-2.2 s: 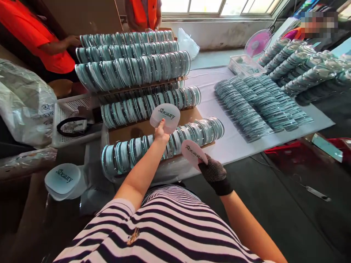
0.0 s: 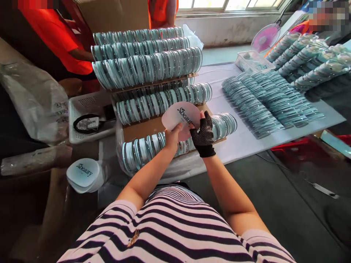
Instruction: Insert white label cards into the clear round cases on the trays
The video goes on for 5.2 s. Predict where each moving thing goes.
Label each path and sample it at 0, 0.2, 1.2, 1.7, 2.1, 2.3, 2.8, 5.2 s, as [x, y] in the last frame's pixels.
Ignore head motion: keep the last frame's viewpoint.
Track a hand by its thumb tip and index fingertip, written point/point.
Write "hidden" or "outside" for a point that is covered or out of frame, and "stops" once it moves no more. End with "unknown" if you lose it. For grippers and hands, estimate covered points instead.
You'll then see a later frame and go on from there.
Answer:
stack of white label cards: [178, 119] [174, 118] [169, 118] [169, 118] [171, 118] [169, 118] [158, 118] [168, 121]
white label card: [187, 118] [196, 116] [185, 144] hidden hidden hidden hidden hidden
white label card: hidden hidden hidden hidden hidden [174, 118] [184, 160] hidden
left hand: [182, 123]/[178, 121] [178, 119]/[175, 117] [168, 118]/[164, 115] [168, 118]/[164, 115] [173, 120]/[169, 118] [173, 123]/[171, 122] [155, 118]/[154, 117] [169, 121]/[169, 122]
right hand: [190, 125]/[198, 113] [203, 124]/[205, 120] [189, 145]/[189, 146] [182, 151]/[181, 153] [189, 122]/[189, 117] [176, 128]/[176, 119] [191, 163]/[190, 158] [180, 127]/[187, 111]

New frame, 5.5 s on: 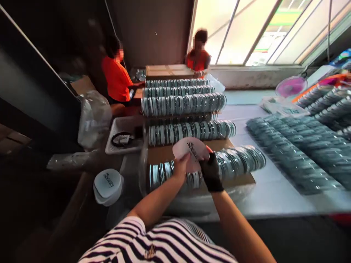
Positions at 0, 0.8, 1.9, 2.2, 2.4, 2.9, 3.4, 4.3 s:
stack of white label cards: [186, 151] [170, 149] [170, 151] [171, 150] [174, 146] [179, 149] [161, 145] [160, 145]
white label card: [196, 153] [184, 179] hidden hidden hidden hidden hidden hidden
white label card: hidden hidden hidden hidden hidden [188, 150] [190, 181] [178, 176]
right hand: [203, 160]/[207, 150] [187, 188]/[187, 177] [178, 188]/[179, 188] [177, 180]/[180, 187] [179, 176]/[181, 180] [192, 159]/[198, 146] [200, 181]/[202, 171] [181, 185]/[178, 171]

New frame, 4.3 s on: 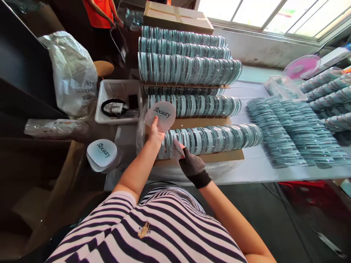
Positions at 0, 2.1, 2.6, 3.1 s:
stack of white label cards: [161, 116] [166, 124] [155, 121] [152, 120]
white label card: hidden [176, 125] [177, 163] [169, 154]
left hand: [156, 115]/[157, 114] [171, 123]/[169, 123] [149, 120]/[148, 118] [148, 119]/[147, 118]
right hand: [181, 157]/[179, 144] [180, 133]/[185, 121] [185, 166]/[184, 156] [170, 155]/[171, 155]

